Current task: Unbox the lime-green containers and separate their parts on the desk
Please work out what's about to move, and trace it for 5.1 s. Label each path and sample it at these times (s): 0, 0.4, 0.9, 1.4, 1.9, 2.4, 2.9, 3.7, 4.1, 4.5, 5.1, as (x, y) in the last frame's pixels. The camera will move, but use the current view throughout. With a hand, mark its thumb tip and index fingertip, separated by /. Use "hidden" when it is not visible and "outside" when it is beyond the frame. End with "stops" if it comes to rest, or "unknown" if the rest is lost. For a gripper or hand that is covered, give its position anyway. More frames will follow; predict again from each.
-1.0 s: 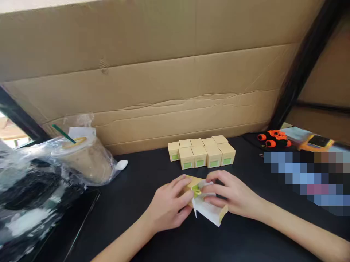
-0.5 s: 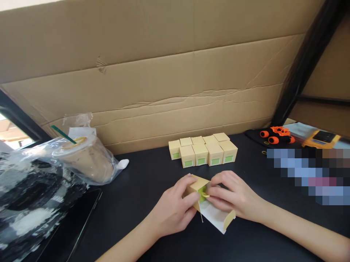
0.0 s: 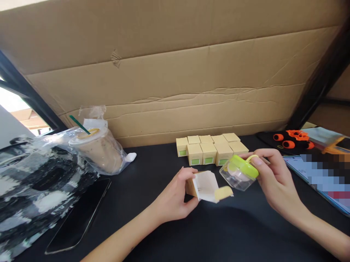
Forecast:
small tan cardboard box with green label: (201, 186) (184, 164) (186, 171) (190, 175) (190, 176) (186, 169) (189, 168) (166, 163) (156, 166) (153, 163) (144, 160)
small tan cardboard box with green label: (195, 154) (195, 154) (195, 154) (195, 154) (195, 154) (195, 154) (195, 154) (195, 154) (195, 154) (192, 157) (189, 176)
clear container with lime-green lid: (239, 172) (215, 187) stops
left hand: (197, 198)/(197, 180) (183, 164)/(170, 159) (185, 164)/(192, 165) (188, 170)/(198, 173) (184, 168)/(199, 172) (180, 164)/(192, 167) (185, 166)/(192, 163) (169, 157)/(170, 154) (156, 167)/(152, 154) (150, 163)/(156, 160) (192, 197)/(185, 155)
right hand: (252, 159)/(251, 160) (220, 182)/(216, 183) (205, 183)/(191, 180) (217, 191)/(199, 186) (214, 188)/(206, 194) (209, 191)/(200, 183) (211, 181)/(209, 173) (218, 172)/(210, 173) (200, 154)/(197, 152) (192, 159)/(187, 149) (193, 181)/(185, 160)

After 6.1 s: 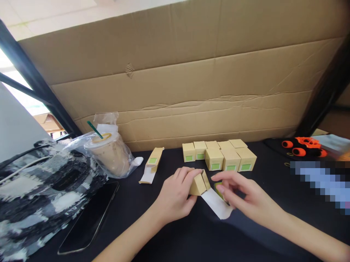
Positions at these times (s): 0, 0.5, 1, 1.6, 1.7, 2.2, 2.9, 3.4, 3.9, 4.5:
small tan cardboard box with green label: (200, 185) (207, 189) (208, 187) (209, 184) (211, 186) (205, 188) (184, 166) (199, 183) stops
clear container with lime-green lid: hidden hidden (206, 186) (209, 189) (210, 189) (211, 185) (242, 183) stops
left hand: (191, 193)/(204, 174) (195, 194)/(211, 178) (197, 195)/(209, 192) (195, 196)/(206, 201) (197, 197)/(210, 198) (198, 196)/(208, 183) (188, 166)/(185, 159) (200, 176)/(201, 171) (196, 174)/(209, 176) (195, 174)/(207, 175)
right hand: (220, 187)/(212, 182) (215, 193)/(212, 185) (219, 190)/(214, 181) (218, 189)/(212, 188) (219, 189)/(214, 190) (220, 186)/(220, 188) (241, 173)/(245, 181) (216, 200)/(207, 183) (221, 198)/(213, 190) (224, 195)/(224, 203)

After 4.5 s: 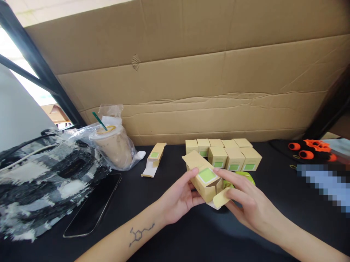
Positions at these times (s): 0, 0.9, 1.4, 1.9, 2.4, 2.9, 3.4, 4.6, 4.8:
small tan cardboard box with green label: (205, 178) (202, 175) (202, 176) (163, 149) (159, 161) (162, 156) (156, 151) (146, 146) (146, 146)
small tan cardboard box with green label: (191, 146) (191, 146) (191, 146) (191, 146) (191, 146) (192, 149) (193, 152) (209, 186) (207, 188)
left hand: (197, 169)/(209, 172) (195, 164)/(205, 170) (196, 167)/(199, 166) (169, 144)/(164, 141) (161, 160)/(156, 153) (166, 162)/(157, 165) (157, 154)/(155, 153) (200, 198)/(208, 169) (198, 200)/(206, 174)
right hand: (226, 192)/(226, 200) (220, 216)/(215, 195) (216, 215)/(207, 200) (221, 221)/(209, 214) (220, 232)/(208, 226) (187, 146)/(185, 139) (193, 157)/(190, 139) (218, 195)/(218, 174) (222, 199)/(225, 189)

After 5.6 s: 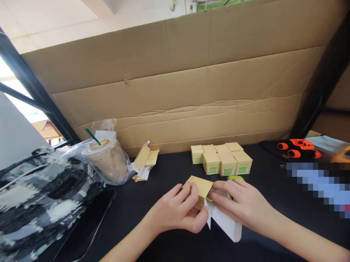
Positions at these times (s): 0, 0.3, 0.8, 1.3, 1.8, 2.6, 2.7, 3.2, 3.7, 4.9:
small tan cardboard box with green label: (200, 192) (198, 195) (191, 177) (193, 179) (200, 188) (191, 178) (194, 181) (196, 194) (167, 160) (170, 159)
clear container with lime-green lid: (209, 198) (213, 187) (258, 165) (255, 185) stops
left hand: (191, 201)/(199, 207) (194, 206)/(202, 181) (189, 187)/(180, 162) (185, 173)/(196, 176) (196, 185)/(208, 189) (189, 175)/(197, 179) (192, 178)/(198, 180) (195, 182)/(196, 180) (171, 153)/(168, 150) (196, 183)/(189, 161)
right hand: (218, 196)/(210, 195) (220, 181)/(217, 183) (258, 151)/(256, 155) (246, 175)/(241, 166) (222, 199)/(207, 191) (218, 213)/(213, 210) (217, 208)/(209, 202) (228, 208)/(216, 208) (225, 204)/(214, 202) (212, 171)/(206, 160)

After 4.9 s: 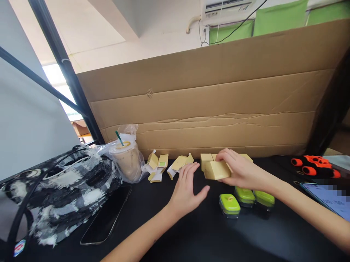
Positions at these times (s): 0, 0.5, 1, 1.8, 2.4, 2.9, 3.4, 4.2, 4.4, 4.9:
small tan cardboard box with green label: (217, 170) (217, 199) (212, 196) (207, 189) (208, 187) (199, 180) (205, 186) (185, 169) (176, 157) (180, 160)
clear container with lime-green lid: hidden hidden hidden (209, 194) (228, 179) hidden hidden (294, 198) stops
left hand: (206, 187)/(200, 166) (209, 206)/(217, 182) (203, 204)/(214, 187) (200, 200)/(206, 202) (196, 191)/(204, 183) (199, 181)/(199, 175) (199, 181)/(207, 184) (182, 162)/(188, 166) (178, 152)/(180, 154) (178, 151)/(185, 155)
right hand: (222, 178)/(216, 167) (226, 201)/(216, 186) (227, 216)/(223, 214) (225, 194)/(220, 190) (245, 172)/(246, 175) unknown

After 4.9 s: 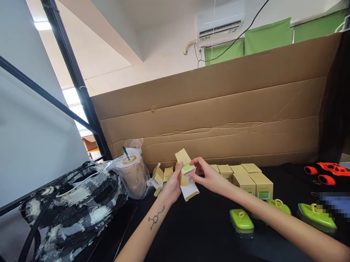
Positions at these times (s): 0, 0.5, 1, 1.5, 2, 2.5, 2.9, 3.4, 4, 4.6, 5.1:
small tan cardboard box with green label: (186, 172) (181, 171) (177, 170) stops
small tan cardboard box with green label: (214, 169) (212, 175) (210, 170) (230, 220) (226, 220) (226, 220) (225, 212) (210, 199) (197, 189) (201, 196) (184, 181)
clear container with lime-green lid: hidden hidden hidden hidden hidden (225, 217) (227, 216) (228, 182) (227, 196) (227, 194) (226, 193)
right hand: (190, 174)/(190, 167) (200, 170)/(197, 164) (212, 179)/(206, 165) (245, 228)/(227, 202) (240, 223)/(236, 211) (239, 231)/(235, 221) (244, 220)/(233, 214) (234, 173)/(231, 176) (224, 191)/(221, 187) (214, 199)/(205, 198) (221, 210)/(217, 210)

